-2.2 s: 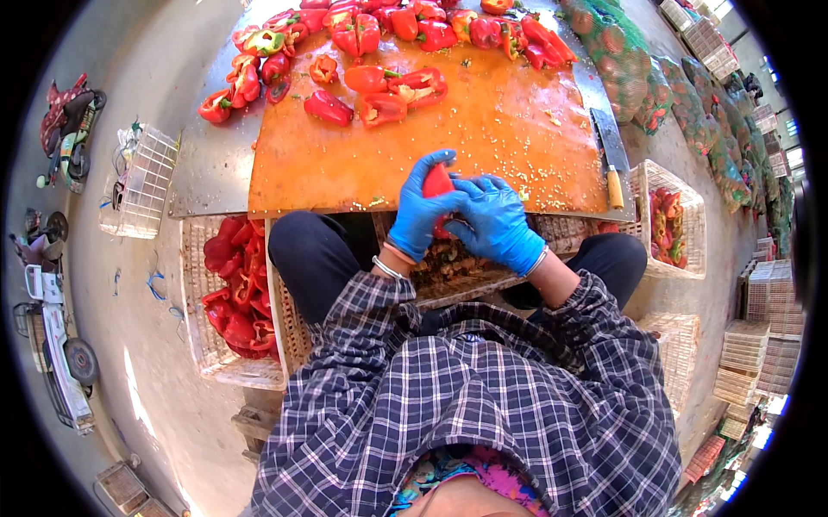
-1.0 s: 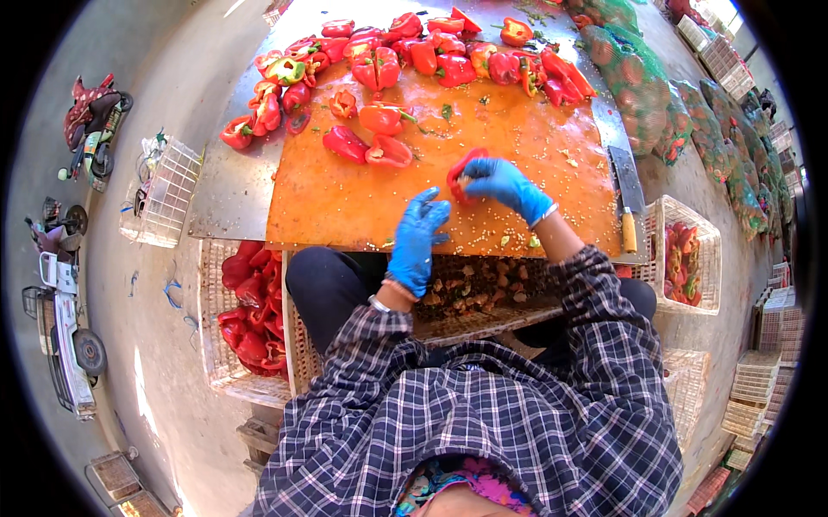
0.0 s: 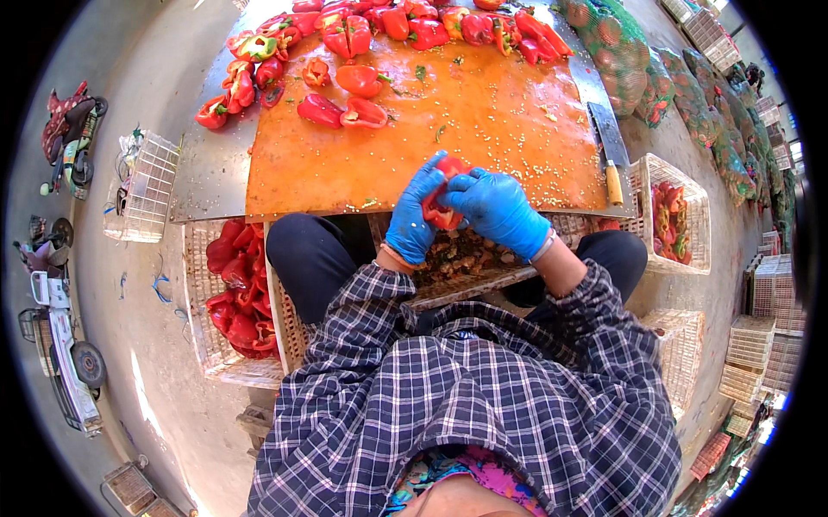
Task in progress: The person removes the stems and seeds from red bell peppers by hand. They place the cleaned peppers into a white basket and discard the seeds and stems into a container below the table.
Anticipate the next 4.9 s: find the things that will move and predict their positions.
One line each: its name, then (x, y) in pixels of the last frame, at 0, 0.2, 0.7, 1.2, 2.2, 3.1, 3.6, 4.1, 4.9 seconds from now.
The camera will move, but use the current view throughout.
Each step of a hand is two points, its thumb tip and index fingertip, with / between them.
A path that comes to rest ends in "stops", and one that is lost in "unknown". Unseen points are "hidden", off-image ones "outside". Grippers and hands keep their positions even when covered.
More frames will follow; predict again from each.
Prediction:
small red pepper half: (364, 114) (364, 114) (364, 114) (374, 192) (177, 294) hidden hidden hidden hidden
long red pepper half: (320, 110) (320, 110) (320, 110) (320, 110) (320, 110) (426, 190) (438, 188) (416, 193) (369, 190)
left hand: (437, 174)/(443, 155) (423, 173)/(428, 153) (199, 242)/(194, 234) (372, 171)/(402, 157) (180, 275)/(174, 270) (396, 176)/(417, 157) (422, 183)/(437, 169) (404, 189)/(411, 161) (349, 186)/(347, 165)
right hand: (466, 207)/(447, 197) (472, 180)/(462, 175) (387, 150)/(390, 128) (414, 188)/(394, 163) (427, 160)/(423, 141) (427, 181)/(433, 162) (425, 221)/(426, 206) (471, 229)/(469, 219) (393, 111)/(401, 81)

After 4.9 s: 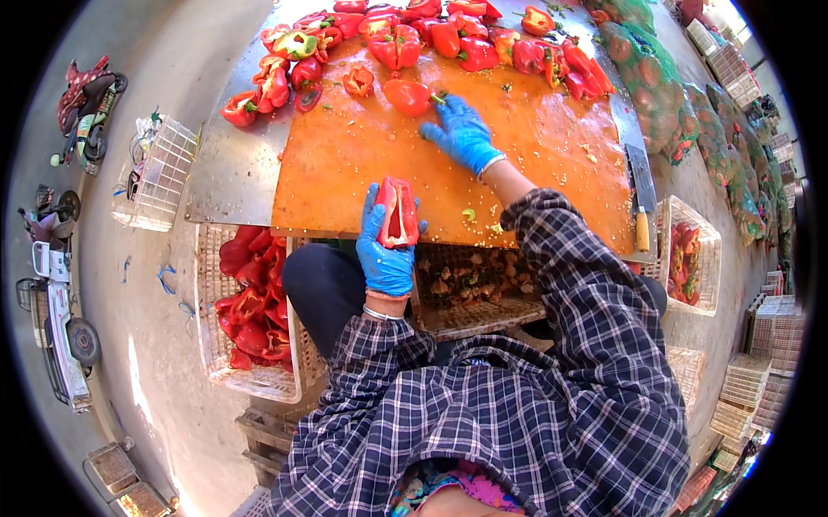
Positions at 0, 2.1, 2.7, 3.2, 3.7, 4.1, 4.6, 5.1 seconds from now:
orange-red pepper with stem: (406, 96) (442, 221) (446, 221) (457, 221) (507, 194) (508, 206) (494, 208) (481, 223)
left hand: (379, 208)/(377, 185) (427, 195)/(433, 184) (398, 191)/(437, 173) (457, 199)/(448, 177) (480, 183)/(464, 143) (464, 205)/(445, 170) (501, 238)/(487, 204) (495, 234)/(491, 216)
right hand: (427, 133)/(437, 103) (452, 197)/(443, 193) (502, 227)/(502, 220) (480, 235)/(476, 206) (514, 204)/(502, 172) (537, 205)/(504, 181) (520, 216)/(505, 185) (473, 255)/(480, 202)

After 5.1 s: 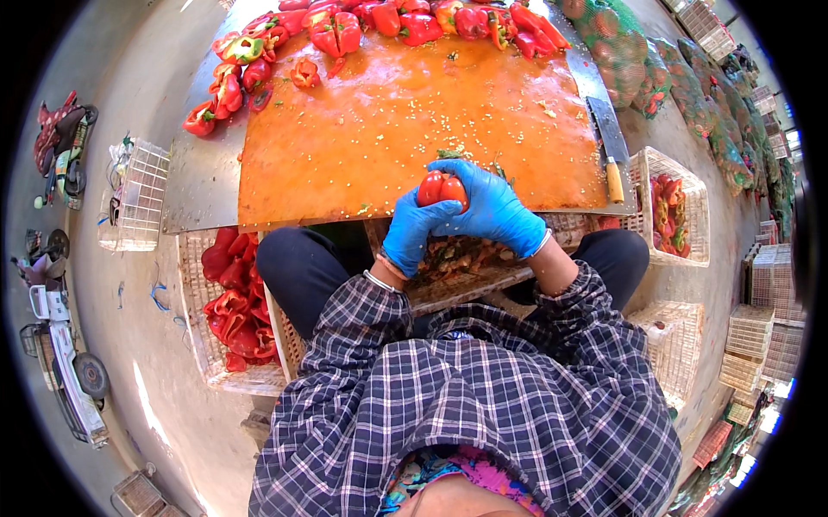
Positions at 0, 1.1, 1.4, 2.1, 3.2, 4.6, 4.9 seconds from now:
orange-red pepper with stem: (442, 191) (704, 198) (686, 194) hidden hidden hidden hidden
narrow red pepper piece: hidden (539, 41) (539, 41) (488, 136) hidden hidden hidden
wide red pepper half: (529, 44) (529, 44) (529, 44) (529, 44) (511, 90) (460, 218) (463, 231)
left hand: (456, 200)/(453, 183) (161, 263)/(156, 267) (183, 263)/(169, 264) (451, 144)/(457, 130) (365, 178)/(358, 157) (460, 197)/(466, 180) (464, 184)/(486, 183)
right hand: (437, 224)/(438, 171) (716, 180)/(710, 175) (594, 92)/(599, 71) (494, 163)/(488, 142) (524, 86)/(506, 82) (465, 245)/(451, 214) (469, 248)/(458, 232)

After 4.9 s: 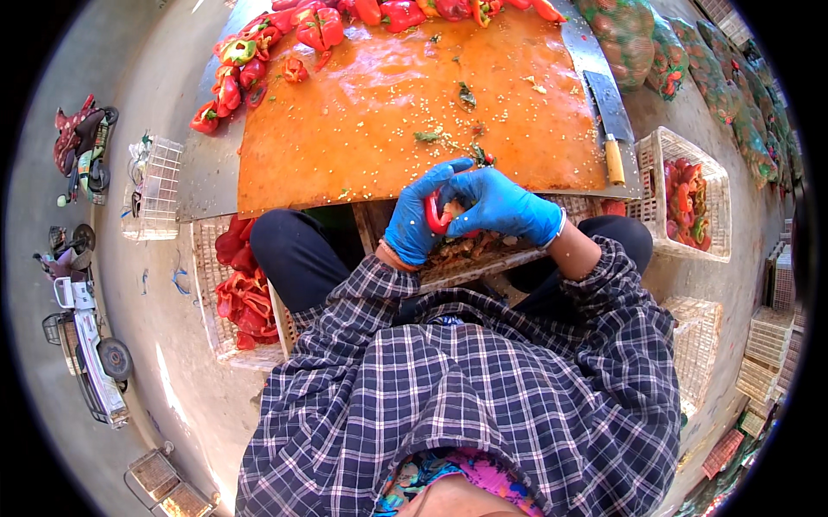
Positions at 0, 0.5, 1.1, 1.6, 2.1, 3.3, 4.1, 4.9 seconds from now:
wide red pepper half: (441, 211) (435, 191) (420, 186) (435, 137) hidden hidden hidden hidden
slim orange-red pepper half: (547, 10) (547, 10) (547, 10) (547, 10) (542, 9) (443, 203) (203, 198) hidden
green and red pepper half: (485, 10) (485, 10) (485, 10) (485, 10) (485, 10) (485, 10) (485, 10) (489, 53)
left hand: (441, 165)/(468, 163) (413, 152)/(442, 144) (407, 155)/(418, 115) (424, 130)/(400, 93) (190, 267)/(174, 266) (433, 161)/(458, 139) (228, 189)/(193, 175) (344, 136)/(320, 105)
right hand: (451, 228)/(442, 212) (447, 190)/(444, 185) (473, 176)/(465, 153) (452, 158)/(439, 145) (534, 26)/(546, 19) (443, 198)/(446, 188) (496, 88)/(496, 81) (511, 55)/(494, 58)

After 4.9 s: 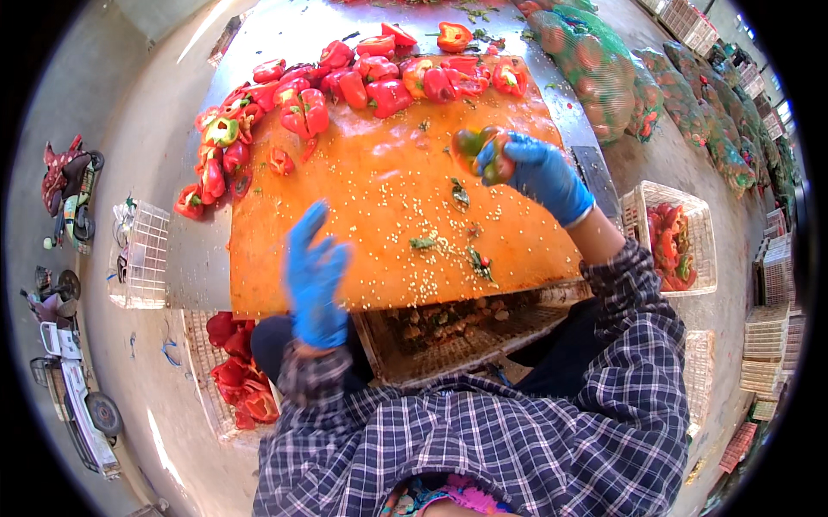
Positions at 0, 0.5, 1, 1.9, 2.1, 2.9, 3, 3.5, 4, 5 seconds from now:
green and red pepper half: (484, 154) (449, 272) (481, 271) hidden hidden hidden hidden hidden hidden hidden
lobed red pepper half: (508, 79) (508, 79) (508, 79) (492, 66) (495, 91) (420, 280) (405, 276) (387, 282) (506, 282) hidden
left hand: (341, 251)/(313, 212) (415, 239)/(442, 223) (434, 222)/(484, 222) (447, 257)/(455, 249) (442, 250)/(452, 243) (391, 234)/(405, 219) (373, 236)/(393, 221) (344, 243)/(382, 217) (387, 248)/(391, 219) (195, 347)/(189, 339)
right hand: (506, 153)/(488, 157) (497, 260)/(491, 240) (471, 291)/(467, 246) (484, 83)/(489, 71) (485, 107)/(486, 99) (454, 244)/(448, 236) (473, 240)/(457, 235) (481, 284)/(479, 260) (504, 242)/(483, 209) (486, 81)/(477, 70)

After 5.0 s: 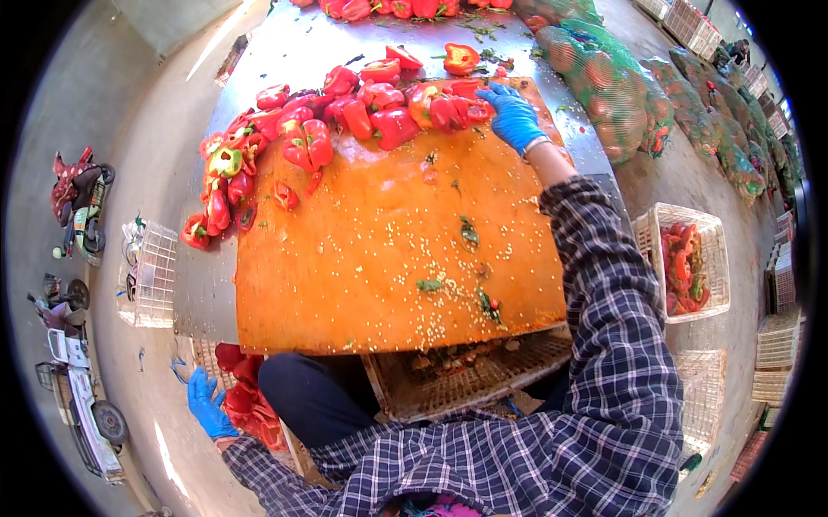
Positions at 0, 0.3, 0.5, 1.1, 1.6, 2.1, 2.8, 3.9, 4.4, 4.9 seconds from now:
glossy red pepper piece: (475, 111) (478, 113) (510, 181) (390, 307) hidden hidden hidden hidden hidden hidden
dark red pepper with core: (449, 112) (449, 112) (449, 112) (449, 112) (446, 111) (412, 277) (382, 311) (420, 351) (432, 360) (424, 373)
small red pepper chunk: hidden hidden hidden hidden hidden hidden (514, 211) (494, 274) stops
left hand: (202, 380)/(197, 370) (219, 345)/(215, 332) (279, 328)/(281, 309) (350, 292)/(363, 245) (186, 382)/(167, 378) (413, 273)/(394, 234) (393, 323)/(361, 269) (428, 333)/(426, 317) (432, 331)/(438, 307) (439, 350)/(443, 332)
right hand: (490, 108)/(481, 97) (490, 115)/(490, 117) (528, 144)/(524, 154) (434, 315)/(419, 292) (437, 129)/(446, 97) (430, 289)/(407, 237) (494, 209)/(515, 176) (425, 356)/(425, 349) (457, 358)/(452, 367) (471, 342)/(468, 340)

